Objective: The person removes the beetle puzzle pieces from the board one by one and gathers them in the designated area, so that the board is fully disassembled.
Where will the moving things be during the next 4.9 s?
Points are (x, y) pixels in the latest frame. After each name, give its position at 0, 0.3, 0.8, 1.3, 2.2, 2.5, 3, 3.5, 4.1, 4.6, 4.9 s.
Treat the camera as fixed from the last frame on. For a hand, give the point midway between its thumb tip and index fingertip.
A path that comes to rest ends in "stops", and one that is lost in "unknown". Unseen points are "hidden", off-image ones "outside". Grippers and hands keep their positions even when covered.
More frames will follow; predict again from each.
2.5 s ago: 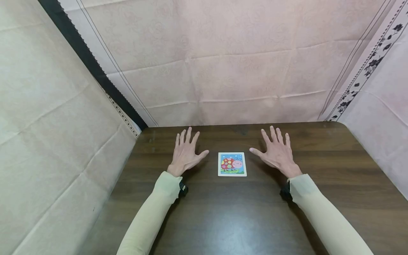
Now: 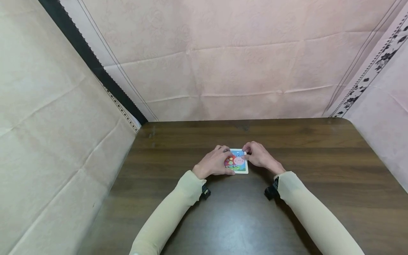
blue corner puzzle piece: (241, 154) (241, 153) (240, 153) (240, 153) (240, 152) (239, 152) (244, 152) (256, 151) (270, 151) (276, 150) (277, 151)
right hand: (241, 154) (241, 154) (240, 152) (239, 153) (239, 153) (240, 154) (245, 153) (257, 152) (271, 151) (277, 151) (278, 151)

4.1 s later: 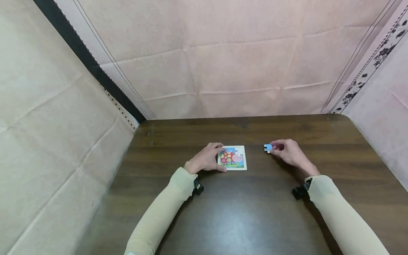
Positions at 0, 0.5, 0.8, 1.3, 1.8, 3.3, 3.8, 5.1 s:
right hand: (269, 148) (275, 148) (276, 148) (276, 149) (276, 148) (252, 153) (243, 156) (240, 158)

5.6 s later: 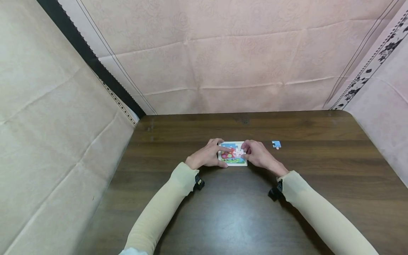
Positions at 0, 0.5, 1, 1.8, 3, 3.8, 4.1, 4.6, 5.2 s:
pink puzzle piece: (239, 152) (239, 152) (239, 151) (247, 151) (271, 152) (278, 154) stops
right hand: (240, 153) (240, 153) (240, 154) (248, 152) (272, 154) (279, 155) stops

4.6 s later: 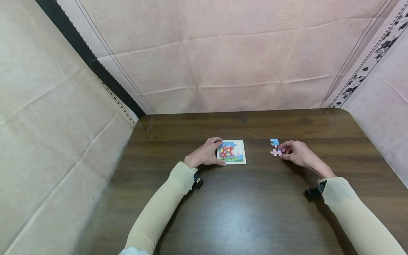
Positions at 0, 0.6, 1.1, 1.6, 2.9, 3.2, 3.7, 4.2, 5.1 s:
blue and green corner puzzle piece: (239, 158) (239, 158) (239, 158) (239, 158) (239, 158) (239, 158) (239, 157) (239, 157) (250, 155)
right hand: (278, 153) (278, 153) (270, 152) (254, 155) (239, 158) (239, 158) (239, 158) (239, 158) (251, 157)

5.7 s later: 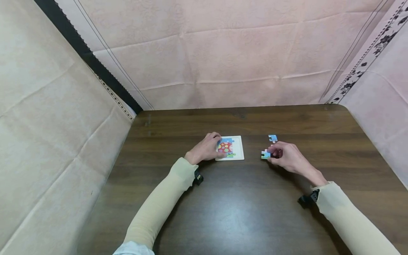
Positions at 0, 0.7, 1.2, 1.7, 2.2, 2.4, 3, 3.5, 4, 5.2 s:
blue and green corner puzzle piece: (266, 154) (277, 159) stops
right hand: (267, 158) (277, 160) (278, 160) (279, 161) (278, 160) (278, 160) (273, 152) (247, 146) (233, 141) (229, 139)

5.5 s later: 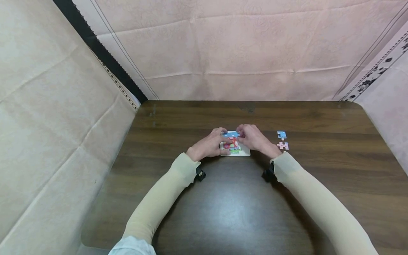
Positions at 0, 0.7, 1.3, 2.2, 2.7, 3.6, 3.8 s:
blue edge puzzle piece: (234, 135) (235, 134) (249, 133) (267, 134) stops
right hand: (235, 136) (237, 136) (251, 134) (270, 135) stops

